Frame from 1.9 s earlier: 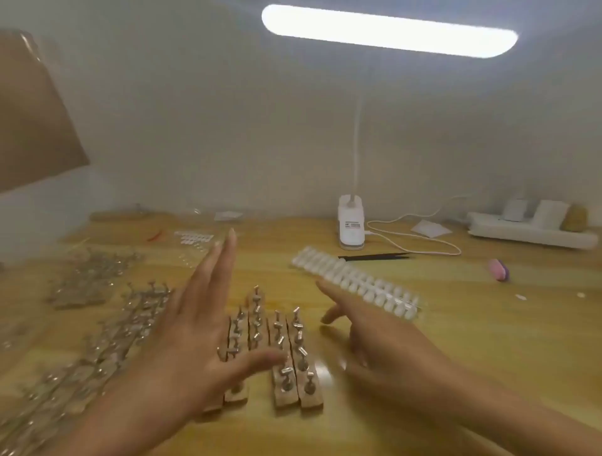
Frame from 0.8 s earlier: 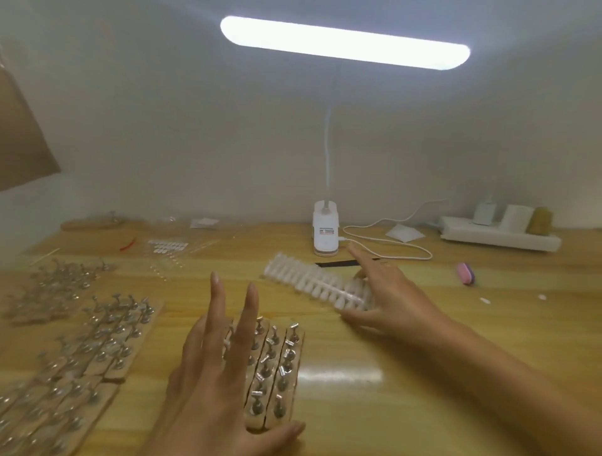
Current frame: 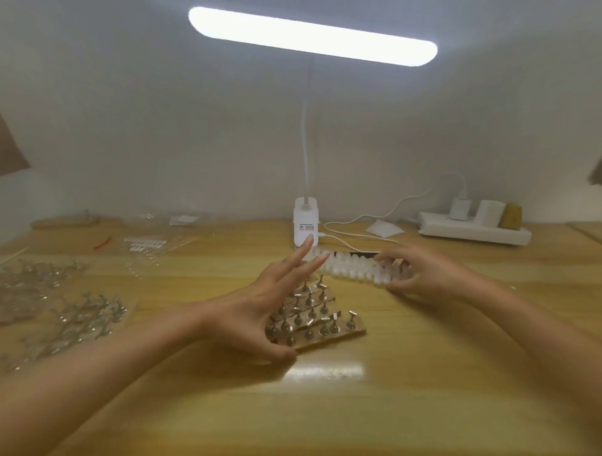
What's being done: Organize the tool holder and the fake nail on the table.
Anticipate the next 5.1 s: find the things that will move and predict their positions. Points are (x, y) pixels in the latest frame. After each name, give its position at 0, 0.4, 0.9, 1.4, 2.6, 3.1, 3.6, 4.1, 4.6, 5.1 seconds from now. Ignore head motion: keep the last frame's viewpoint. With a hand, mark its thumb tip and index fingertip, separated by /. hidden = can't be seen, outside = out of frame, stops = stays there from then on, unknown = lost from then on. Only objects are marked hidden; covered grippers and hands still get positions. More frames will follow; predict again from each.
wooden nail holder with metal stands: (325, 333) (300, 303) (311, 305) (330, 320) (310, 319) (310, 319) (310, 319) (310, 319) (310, 319) (312, 333)
wooden nail holder with metal stands: (306, 321) (291, 288) (287, 288) stops
wooden nail holder with metal stands: (303, 307) (292, 277) hidden hidden (291, 277) stops
wooden nail holder with metal stands: (303, 292) (291, 265) hidden hidden hidden hidden (287, 270) stops
wooden nail holder with metal stands: hidden (291, 256) (282, 258) (275, 259) stops
strip of white fake nails: (357, 268) (357, 268) (357, 268) (357, 268) (380, 271) (382, 271) (383, 199) (211, 233) (202, 240) (188, 253)
strip of clear fake nails: (359, 265) (369, 259) (389, 200) (370, 231) (421, 205) (426, 202) (439, 202) (412, 205) (358, 239) (384, 272)
left hand: (298, 351)/(324, 252) (279, 308)/(301, 229) (294, 325)/(314, 286) (336, 317)/(343, 290) (373, 278)/(376, 254) (365, 278)/(379, 250) (364, 218)/(375, 187) (215, 243)/(213, 231) (247, 248)/(262, 247) (280, 345)/(287, 322)
right hand: (385, 283)/(373, 255) (396, 282)/(387, 252) (409, 244)/(411, 222) (391, 275)/(394, 238) (439, 243)/(435, 227) (443, 241)/(436, 229) (450, 237)/(441, 228) (429, 252)/(428, 228) (383, 280)/(379, 247) (398, 291)/(406, 260)

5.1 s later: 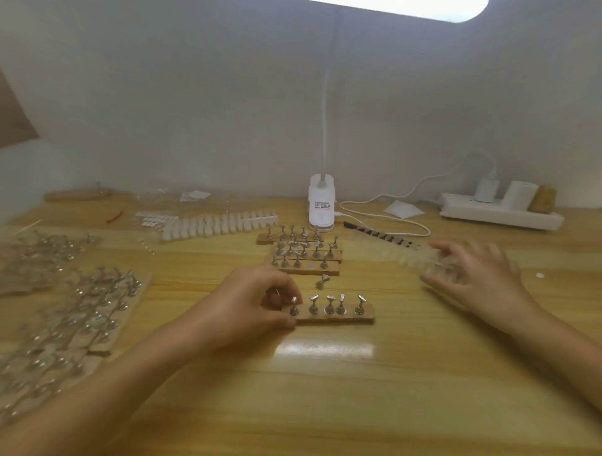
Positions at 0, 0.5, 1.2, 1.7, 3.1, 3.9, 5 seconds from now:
wooden nail holder with metal stands: (329, 313) (324, 320) (324, 320) (323, 328) stops
strip of clear fake nails: (404, 254) hidden hidden (403, 254) (268, 223) (254, 222) (393, 294)
small metal nail stand: (323, 281) (322, 280) (310, 258) (310, 262) (310, 262) (310, 262) hidden
left hand: (297, 324)/(305, 302) (294, 330)/(298, 312) (294, 328)/(298, 313) (292, 329)/(297, 321) (244, 234)/(244, 220) (223, 234)/(220, 222) (316, 268)/(315, 256)
right hand: (419, 274)/(428, 241) (322, 283)/(323, 278) (306, 244)/(298, 243) (411, 279)/(414, 260) (385, 258)/(381, 245) (378, 261)/(376, 245) (397, 284)/(378, 273)

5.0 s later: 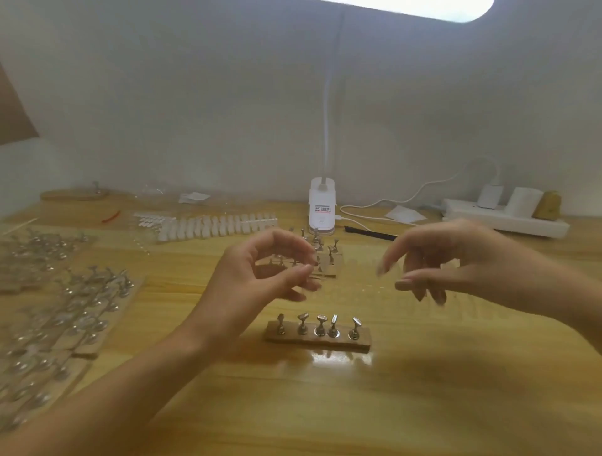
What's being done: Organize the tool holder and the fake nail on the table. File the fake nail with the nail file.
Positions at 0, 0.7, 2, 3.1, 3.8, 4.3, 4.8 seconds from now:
strip of clear fake nails: (395, 296) (383, 265) (468, 301) stops
purple and pink nail file buffer: hidden hidden (478, 260) (379, 301) (367, 297) (371, 304) (365, 311)
single clear fake nail: hidden (318, 253) (359, 299) (362, 291) (364, 284) (364, 291) (364, 290)
left hand: (314, 269)/(314, 257) (314, 259)/(308, 255) (363, 299)/(353, 296) (369, 284)/(359, 289) (371, 280)/(357, 285) (367, 288)/(364, 289) (369, 282)/(359, 292)
right hand: (400, 286)/(380, 275) (411, 276)/(403, 266) (476, 262)/(472, 259) (377, 304)/(379, 286) (365, 292)/(383, 282) (370, 300)/(384, 286) (366, 309)/(387, 287)

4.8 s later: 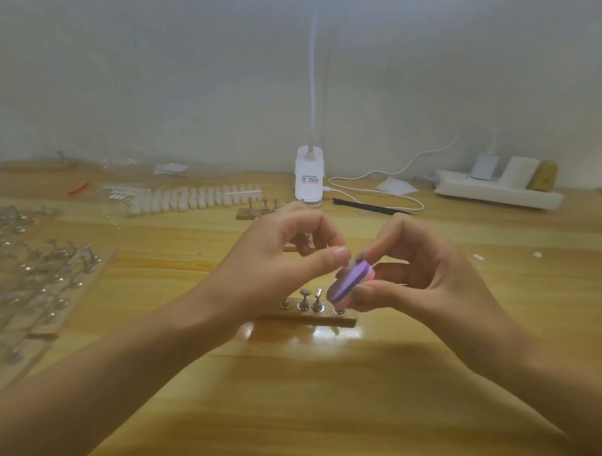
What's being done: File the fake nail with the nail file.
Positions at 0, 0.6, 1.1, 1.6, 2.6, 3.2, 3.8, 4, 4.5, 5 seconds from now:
purple and pink nail file buffer: (350, 283) (364, 257) (353, 270) (378, 246) (369, 282) (392, 236) (362, 275) (385, 247) (391, 247) (399, 290)
single clear fake nail: (349, 260) (343, 255) (345, 258) (355, 267) (368, 267) (358, 253) (362, 258) (355, 248) (367, 267) (354, 264)
left hand: (355, 251)/(344, 262) (366, 251)/(339, 257) (351, 253)/(342, 262) (357, 270)/(356, 272) (377, 263)/(370, 269) (360, 248)/(352, 257) (368, 248)/(356, 256) (361, 243)/(353, 248) (369, 261)/(363, 268) (363, 261)/(350, 266)
right hand: (351, 281)/(375, 257) (360, 264)/(393, 241) (353, 272)/(371, 209) (369, 257)/(393, 209) (367, 285)/(380, 206) (381, 258)/(395, 185) (370, 282)/(369, 197) (383, 259)/(386, 178) (394, 259)/(392, 166) (399, 275)/(391, 261)

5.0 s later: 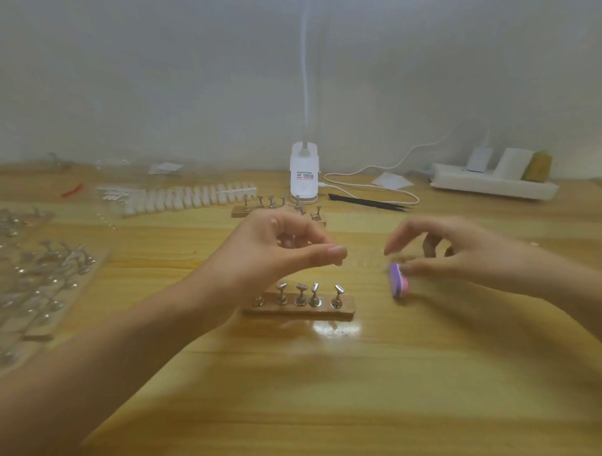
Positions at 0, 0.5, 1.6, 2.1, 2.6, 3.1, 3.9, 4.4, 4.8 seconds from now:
single clear fake nail: (349, 257) (350, 253) (356, 277) (325, 288) (330, 248) (340, 214) (338, 241) (352, 250) (333, 289)
left hand: (357, 253)/(345, 259) (360, 249)/(349, 257) (362, 321)/(357, 251) (298, 329)/(309, 280) (321, 251)/(328, 244) (351, 230)/(360, 233) (346, 240)/(354, 247) (354, 324)/(348, 277) (358, 316)/(348, 260)
right hand: (396, 268)/(387, 254) (346, 271)/(347, 248) (366, 280)/(362, 278) (331, 296)/(320, 289) (352, 237)/(344, 229) (347, 222)/(357, 212) (343, 246)/(341, 228) (359, 259)/(357, 238) (337, 301)/(337, 282)

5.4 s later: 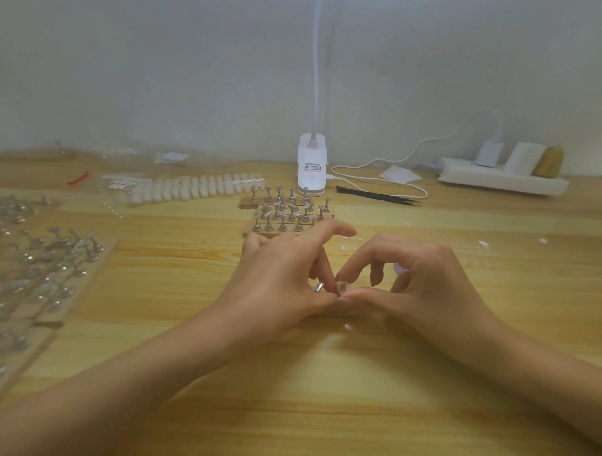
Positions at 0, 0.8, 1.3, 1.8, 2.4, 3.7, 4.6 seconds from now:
strip of clear fake nails: (454, 248) (454, 248) (454, 248) (413, 241) (410, 246) (401, 247) (380, 245)
single clear fake nail: (341, 290) (343, 290) (360, 289) stops
small metal nail stand: (319, 289) (319, 289) (319, 289) (342, 287) (340, 293) (337, 230) (343, 204)
left hand: (358, 293)/(364, 229) (361, 307)/(369, 227) (325, 300)/(356, 247) (350, 295)/(372, 242) (349, 294)/(396, 240) (338, 247)/(350, 204) (339, 214)/(338, 184)
right hand: (337, 302)/(344, 289) (338, 301)/(347, 278) (400, 239)/(396, 232) (351, 233)/(351, 222) (348, 234)/(354, 231) (364, 214)/(375, 211) (350, 218)/(344, 204)

